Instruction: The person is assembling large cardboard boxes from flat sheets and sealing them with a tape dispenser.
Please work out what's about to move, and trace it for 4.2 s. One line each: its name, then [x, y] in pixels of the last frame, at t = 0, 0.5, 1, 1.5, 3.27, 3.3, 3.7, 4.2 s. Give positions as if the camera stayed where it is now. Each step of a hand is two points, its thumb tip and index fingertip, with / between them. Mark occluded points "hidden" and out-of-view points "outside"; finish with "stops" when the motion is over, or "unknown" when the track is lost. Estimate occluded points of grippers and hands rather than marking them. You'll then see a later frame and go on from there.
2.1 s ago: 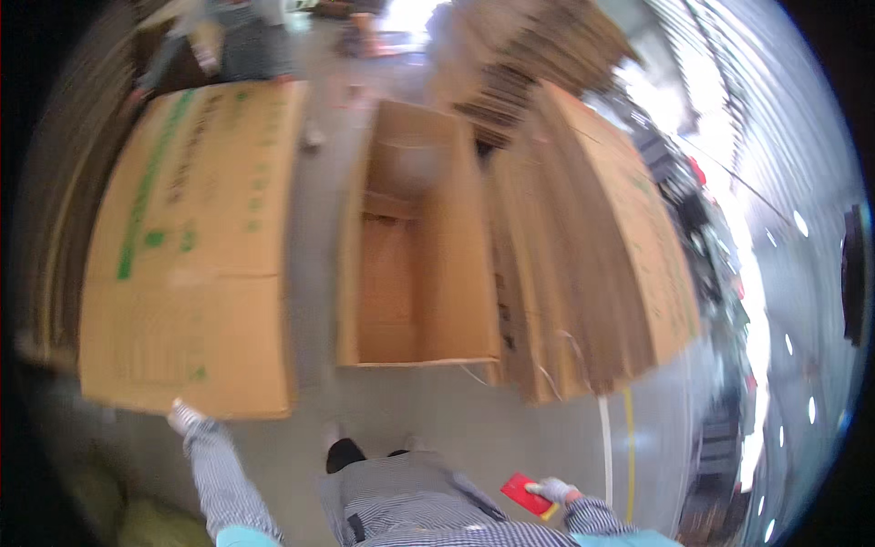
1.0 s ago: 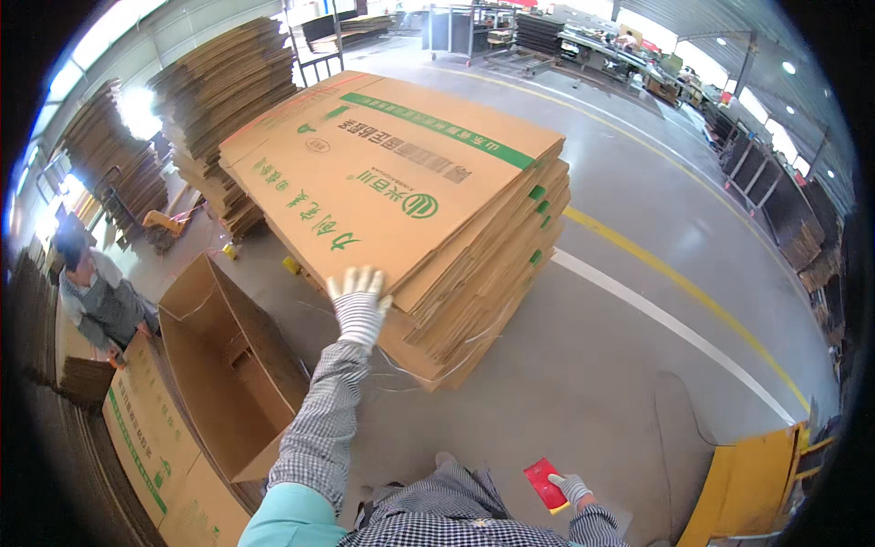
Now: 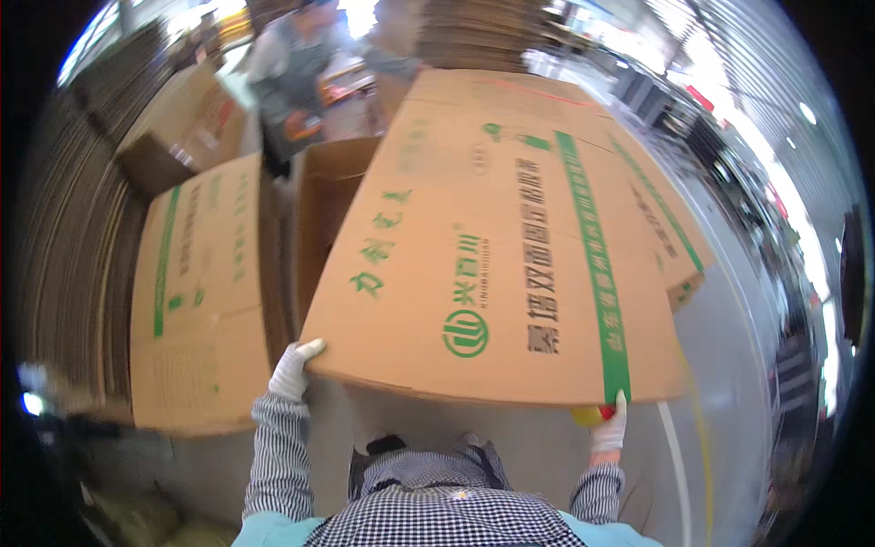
red tape dispenser with tape roll: [593, 413] [517, 384] [569, 396] [532, 378] [533, 345] [532, 345] [577, 367] [607, 373]
flattened printed cardboard box: [499, 239] [430, 240] [407, 265] [404, 274] [415, 236] stops
left hand: [317, 340]/[327, 339] [330, 380]/[339, 373] [419, 372]/[433, 385] [432, 353]/[444, 348] [338, 397]/[343, 401] [338, 400]/[343, 403] [421, 363]/[394, 368] [523, 344]/[518, 346]
right hand: [618, 393]/[604, 384] [531, 358]/[522, 355] [584, 381]/[574, 384] [549, 378]/[534, 377] [532, 359]/[532, 358] [536, 358]/[536, 354] [578, 379]/[589, 364] [610, 375]/[614, 371]

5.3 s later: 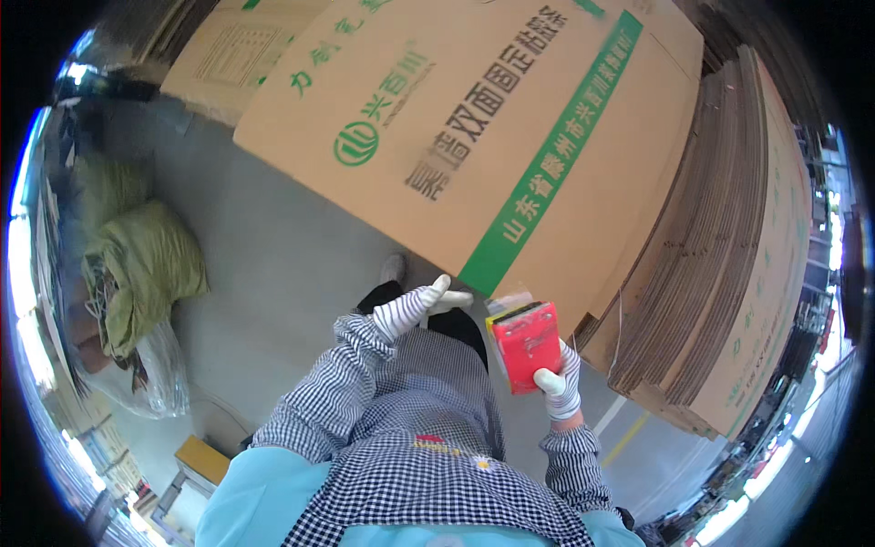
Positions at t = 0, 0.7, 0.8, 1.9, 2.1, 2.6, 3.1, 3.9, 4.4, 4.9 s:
red tape dispenser with tape roll: [525, 345] [420, 265] [416, 263] [565, 284] [543, 278] [501, 250] [547, 365] [564, 426] [590, 483] [490, 508]
flattened printed cardboard box: [485, 116] [485, 116] [485, 116] [485, 116] [485, 116] [485, 116] [505, 93] [606, 132] [540, 244] [395, 440]
left hand: [444, 276]/[466, 300] [313, 171]/[290, 162] [314, 170]/[286, 162] [421, 206]/[386, 175] [305, 148]/[271, 159] [480, 312]/[484, 307] [351, 225]/[370, 222] [458, 174]/[461, 162] [371, 302]/[388, 281] [297, 400]/[323, 393]
right hand: [537, 372]/[531, 338] [413, 276]/[447, 269] [410, 273]/[445, 267] [549, 298]/[574, 299] [527, 290]/[550, 289] [495, 264]/[514, 251] [570, 374]/[557, 356] [575, 433]/[570, 415] [577, 488]/[588, 477] [463, 506]/[477, 512]

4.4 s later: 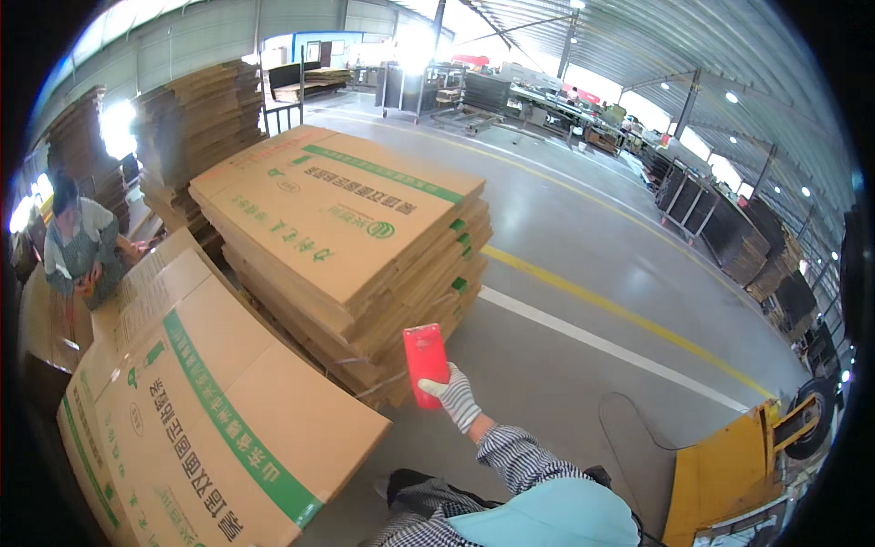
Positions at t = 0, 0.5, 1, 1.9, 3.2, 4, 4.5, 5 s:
red tape dispenser with tape roll: [427, 364] [468, 459] [456, 454] [406, 459] [413, 448] [403, 409] [312, 377] [193, 406]
flattened printed cardboard box: [205, 424] outside outside [221, 494] [113, 473] [280, 490] stops
flattened printed cardboard box: [150, 280] [150, 280] [150, 280] hidden [156, 441] [238, 415] stops
left hand: [238, 517]/[242, 508] outside outside outside [121, 499]/[114, 493] [317, 484]/[294, 472] [340, 462]/[325, 449] [184, 449]/[204, 430]
right hand: [421, 380]/[429, 364] [470, 486]/[480, 470] [467, 482]/[470, 451] [415, 483]/[419, 454] [415, 461]/[419, 445] [404, 419]/[407, 408] [308, 361]/[314, 371] [191, 396]/[198, 402]

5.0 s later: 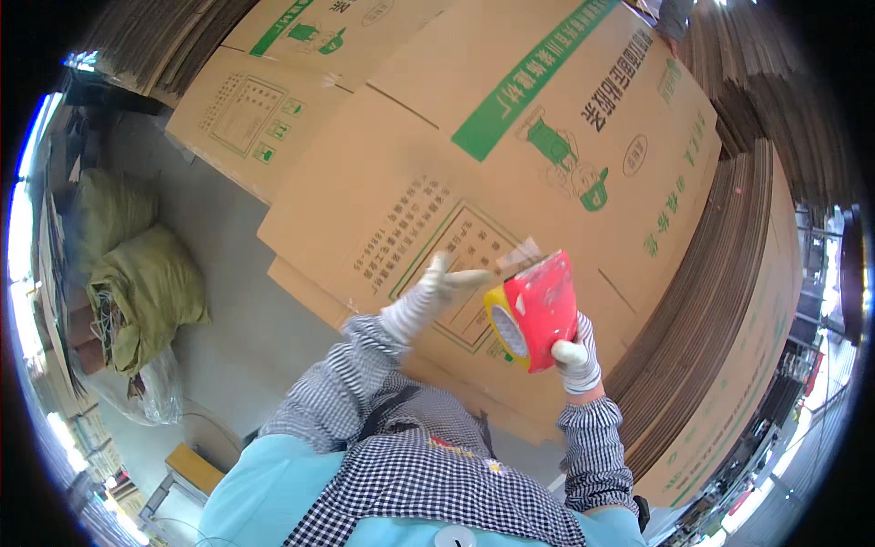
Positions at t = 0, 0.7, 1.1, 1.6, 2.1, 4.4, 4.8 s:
red tape dispenser with tape roll: [535, 312] [574, 236] [612, 276] [623, 293] [621, 355] [609, 414] [544, 474]
flattened printed cardboard box: [308, 291] [308, 291] [308, 291] [308, 291] [308, 291] [308, 291] [571, 192]
left hand: [441, 249]/[487, 271] [445, 132]/[433, 119] [452, 134]/[459, 138] [551, 219]/[550, 186] [608, 299]/[630, 321] [444, 139]/[439, 135] [526, 195]/[519, 194]
right hand: [557, 346]/[542, 300] [572, 233]/[580, 237] [614, 273]/[615, 277] [620, 292]/[636, 292] [631, 368]/[627, 358] [610, 409]/[620, 421] [550, 468]/[553, 478]

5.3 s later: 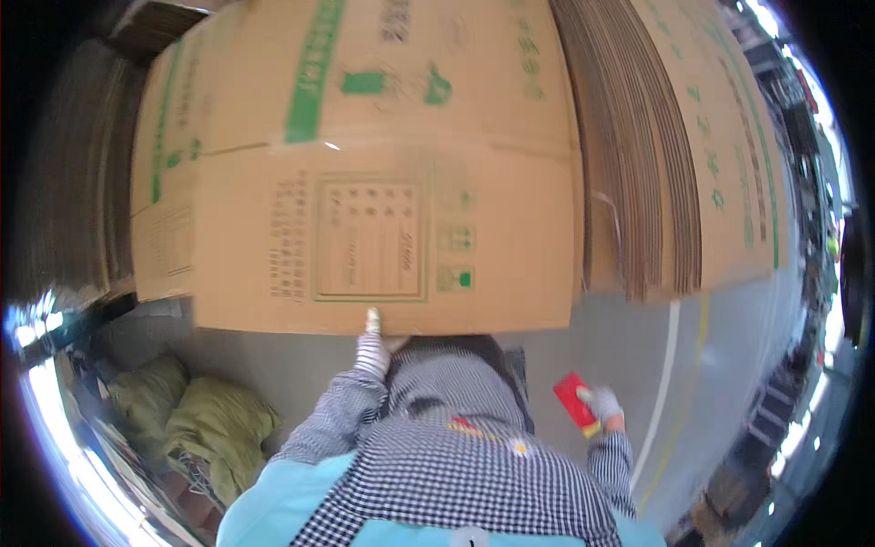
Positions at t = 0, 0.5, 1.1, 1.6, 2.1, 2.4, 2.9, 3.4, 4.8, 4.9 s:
red tape dispenser with tape roll: [577, 402] [556, 370] [675, 288] [748, 317] [720, 352] [725, 330] [722, 338] [722, 353] [798, 317] [798, 315]
flattened printed cardboard box: [390, 144] [372, 120] [436, 109] [544, 125] [467, 105] [548, 122] [725, 179] stops
flattened printed cardboard box: [390, 164] [400, 123] [444, 119] [547, 134] hidden hidden hidden hidden hidden hidden
flattened printed cardboard boxes: [718, 137] [718, 137] [718, 137] [718, 137] [718, 137] [718, 137] [718, 137] [718, 137] [824, 236] [821, 233]
left hand: [375, 308]/[387, 310] [442, 269]/[445, 264] [472, 253]/[467, 249] [570, 237]/[561, 243] [612, 261]/[604, 257] [616, 254]/[604, 249] [654, 253]/[645, 247] [785, 280]/[790, 272] [795, 280]/[786, 273] [792, 279]/[783, 274]
right hand: [578, 392]/[587, 405] [573, 369]/[580, 371] [690, 278]/[689, 284] [749, 308]/[748, 316] [724, 344]/[720, 352] [730, 322]/[728, 330] [727, 330]/[722, 341] [729, 346]/[720, 356] [806, 313]/[799, 308] [806, 312]/[799, 308]

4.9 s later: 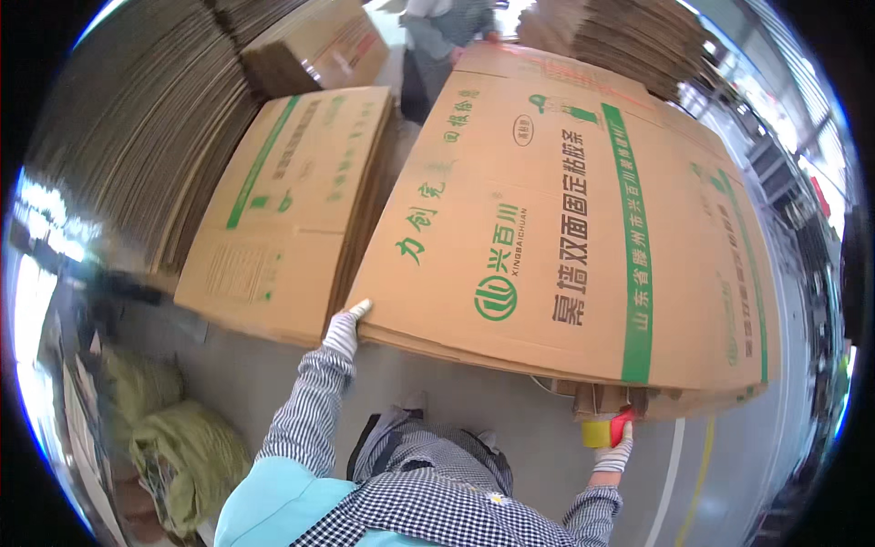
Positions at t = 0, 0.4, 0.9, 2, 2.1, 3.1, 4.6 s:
red tape dispenser with tape roll: [607, 429] [650, 429] [650, 414] [540, 367] [539, 366] [629, 353] [652, 380]
flattened printed cardboard boxes: [561, 219] [527, 230] [525, 240] [510, 258] [510, 258] [510, 258] [560, 247]
left hand: [367, 302]/[369, 302] [385, 320]/[367, 329] [511, 323]/[509, 325] [462, 352]/[459, 356] [415, 346]/[412, 345] [396, 361]/[399, 363] [481, 322]/[475, 327]
right hand: [632, 421]/[619, 415] [674, 415]/[664, 415] [666, 404]/[653, 402] [542, 377]/[543, 364] [542, 369]/[546, 357] [626, 372]/[633, 362] [659, 377]/[642, 374]

